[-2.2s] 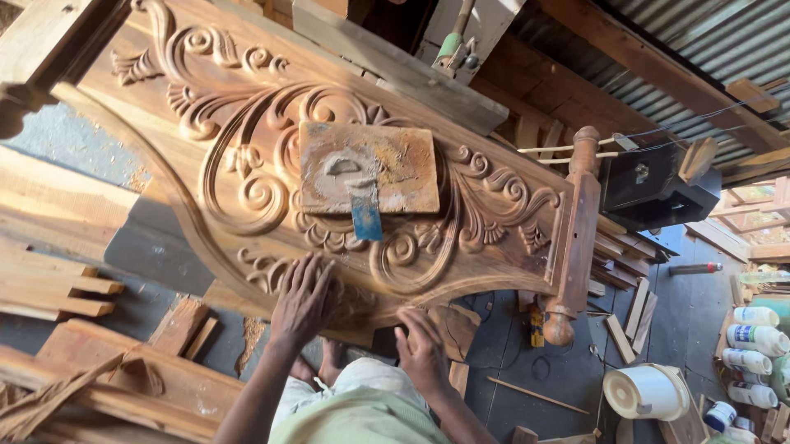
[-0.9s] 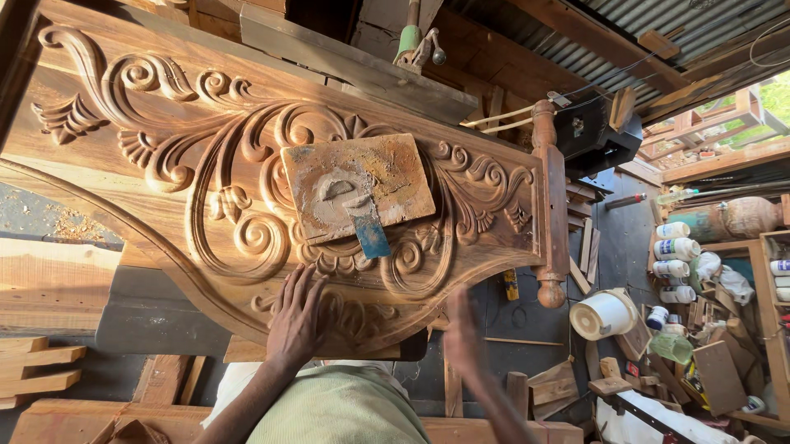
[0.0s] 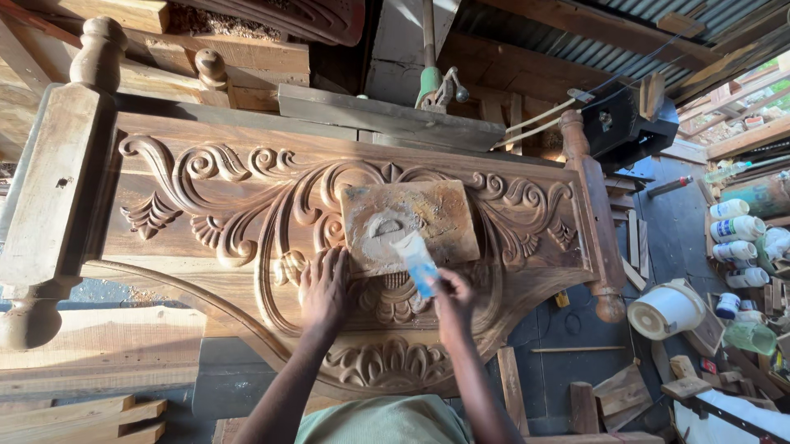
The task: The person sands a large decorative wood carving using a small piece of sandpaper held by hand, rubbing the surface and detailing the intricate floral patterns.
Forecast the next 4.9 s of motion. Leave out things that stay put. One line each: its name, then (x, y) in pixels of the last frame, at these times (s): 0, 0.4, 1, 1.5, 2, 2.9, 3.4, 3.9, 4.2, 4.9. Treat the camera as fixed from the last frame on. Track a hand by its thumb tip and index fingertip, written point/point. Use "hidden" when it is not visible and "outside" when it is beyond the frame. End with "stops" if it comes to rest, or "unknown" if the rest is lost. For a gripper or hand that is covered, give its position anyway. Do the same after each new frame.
blue putty scraper: (418, 263) (468, 254) (457, 343) (443, 343) (429, 355) (438, 352) (424, 361) (418, 357) (417, 348) (471, 310)
left hand: (365, 282)/(340, 247) (356, 275)/(341, 248) (188, 293)/(170, 289) (180, 359)/(162, 371) (148, 408)/(175, 409) (160, 413)/(176, 415) (160, 413)/(176, 415) (159, 419)/(178, 414) (161, 416)/(178, 415) (165, 416)/(185, 413)
right hand: (428, 278)/(435, 267) (483, 269)/(481, 254) (468, 357)/(464, 350) (459, 361)/(457, 346) (447, 372)/(431, 349) (453, 364)/(434, 344) (428, 358)/(423, 349) (428, 357)/(411, 351) (427, 354)/(412, 348) (477, 315)/(470, 313)

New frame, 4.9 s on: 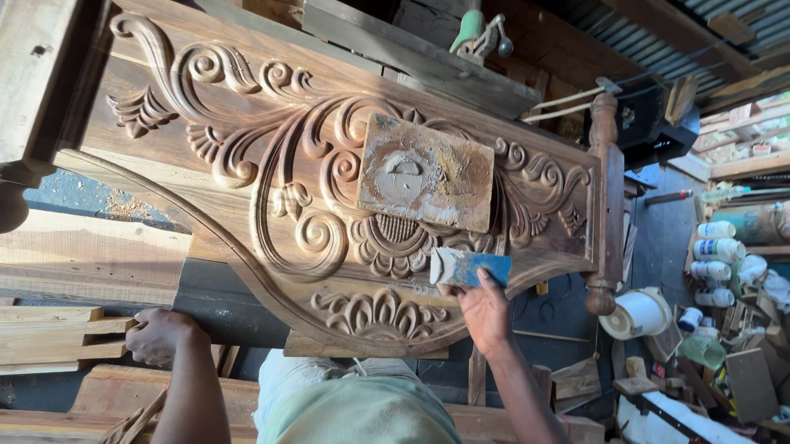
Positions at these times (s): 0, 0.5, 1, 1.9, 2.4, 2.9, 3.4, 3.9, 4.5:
blue putty scraper: (470, 269) (470, 267) (464, 255) (448, 257) (405, 259) (392, 263) (389, 271) (387, 278) (370, 265)
left hand: (136, 315)/(157, 317) (202, 364)/(203, 365) outside outside outside outside outside outside outside
right hand: (481, 271)/(472, 269) (484, 276)/(492, 260) (473, 257)/(462, 251) (456, 258)/(440, 270) (429, 255)/(408, 271) (406, 262)/(399, 272) (405, 265)/(400, 274) (399, 273)/(392, 288) (386, 260)/(379, 275)

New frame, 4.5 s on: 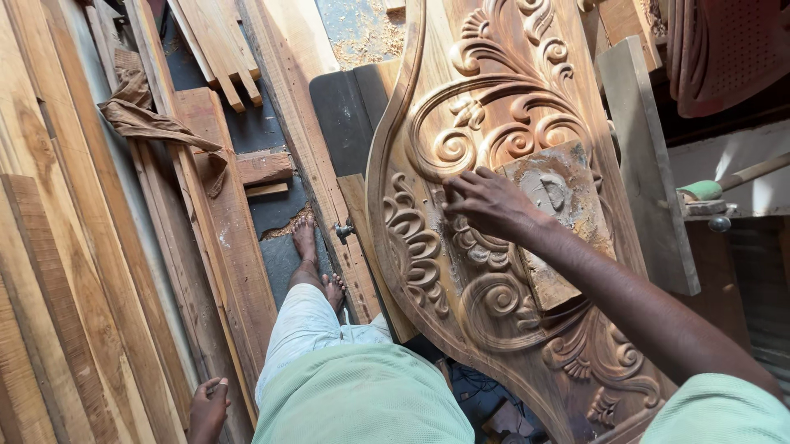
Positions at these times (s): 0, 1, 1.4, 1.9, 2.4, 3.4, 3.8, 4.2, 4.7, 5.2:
blue putty scraper: (449, 201) (455, 202) (507, 245) (558, 238) (526, 212) (487, 278) (485, 289) (457, 311) (438, 275) (456, 243)
left hand: (228, 370)/(220, 372) (230, 358)/(222, 360) (244, 298)/(238, 299) (394, 157)/(402, 144) (497, 188)/(504, 166) (436, 69)/(413, 64) (430, 60)/(403, 66) (434, 60)/(410, 67) (433, 55)/(410, 65) (432, 55)/(407, 60)
right hand: (461, 212)/(443, 214) (461, 212)/(450, 209) (510, 255)/(515, 234) (548, 264)/(563, 245) (512, 236)/(519, 205) (488, 286)/(498, 283) (487, 294)/(492, 296) (450, 307)/(453, 324) (439, 280)/(444, 279) (452, 250)/(452, 238)

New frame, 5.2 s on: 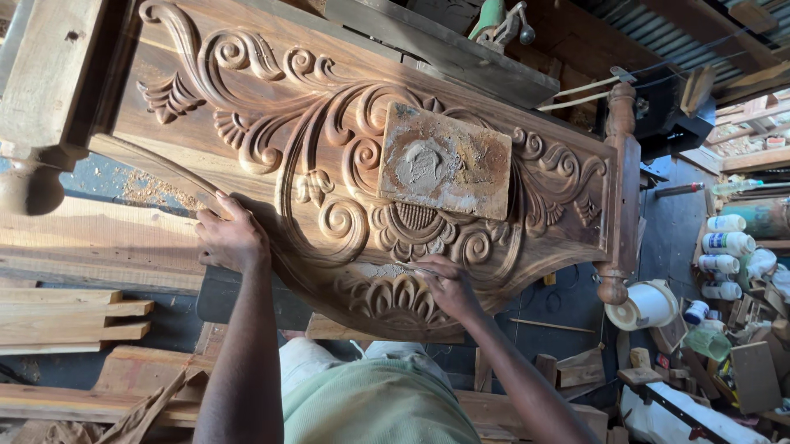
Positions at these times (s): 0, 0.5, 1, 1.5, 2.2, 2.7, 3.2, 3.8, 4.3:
blue putty scraper: (420, 269) (405, 277) (413, 240) (417, 258) (399, 258) (404, 268) (406, 270) (371, 279) (373, 262)
right hand: (423, 277)/(413, 270) (418, 278)/(398, 275) (414, 255)/(421, 257) (416, 268)/(418, 255) (399, 266)/(403, 264) (395, 277)/(401, 276) (397, 279)/(411, 284) (370, 282)/(369, 274) (371, 271)/(359, 262)

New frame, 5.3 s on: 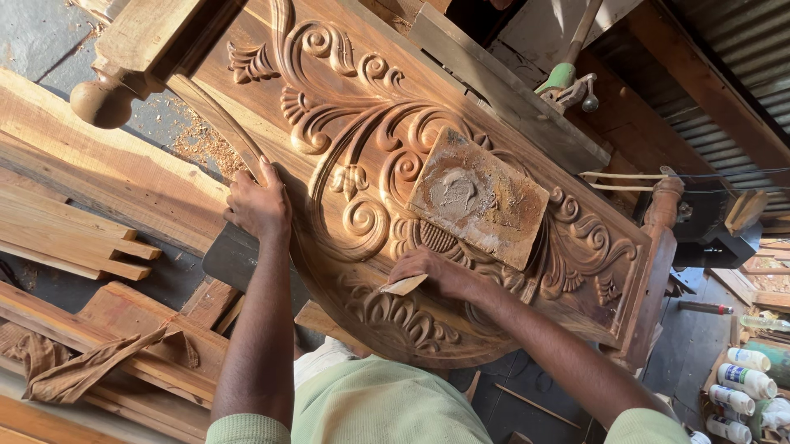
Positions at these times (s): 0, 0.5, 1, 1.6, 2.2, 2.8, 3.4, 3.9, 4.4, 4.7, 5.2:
blue putty scraper: (404, 285) (475, 259) (471, 224) (471, 218) (467, 276) (427, 297) (425, 284) (436, 280) (430, 307) (431, 303) (411, 297)
left hand: (266, 162)/(250, 180) (278, 162)/(242, 160) (434, 234)/(427, 176) (440, 221)/(427, 174) (437, 221)/(427, 179) (279, 177)/(264, 164) (267, 152)/(239, 162) stops
right hand: (401, 287)/(388, 283) (461, 263)/(460, 260) (474, 230)/(470, 219) (474, 227)/(470, 207) (467, 286)/(463, 274) (430, 305)/(427, 295) (422, 293)/(413, 282) (447, 293)/(438, 278) (430, 312)/(419, 294) (424, 309)/(417, 290) (416, 294)/(398, 292)

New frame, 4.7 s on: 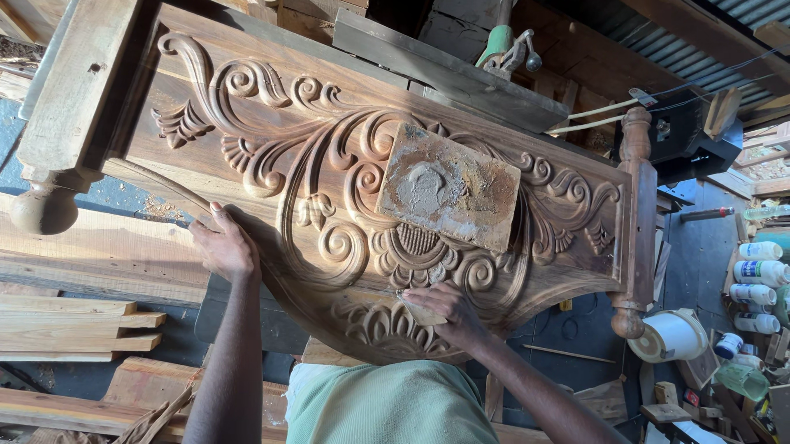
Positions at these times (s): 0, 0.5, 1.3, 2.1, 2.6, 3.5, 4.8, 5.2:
blue putty scraper: (422, 308) (403, 306) (372, 279) (363, 296) (345, 320) (351, 316) (450, 317) (469, 315)
left hand: (217, 203)/(202, 219) (216, 203)/(197, 220) (207, 201)/(187, 221) (208, 204)/(189, 221) (210, 203)/(196, 220) (205, 204)/(194, 221) (388, 341)/(412, 319) (405, 337)/(432, 318)
right hand: (417, 316)/(405, 299) (407, 302)/(389, 305) (360, 289)/(365, 293) (356, 302)/(357, 297) (343, 331)/(333, 302) (350, 323)/(336, 302) (445, 323)/(443, 326) (463, 322)/(459, 322)

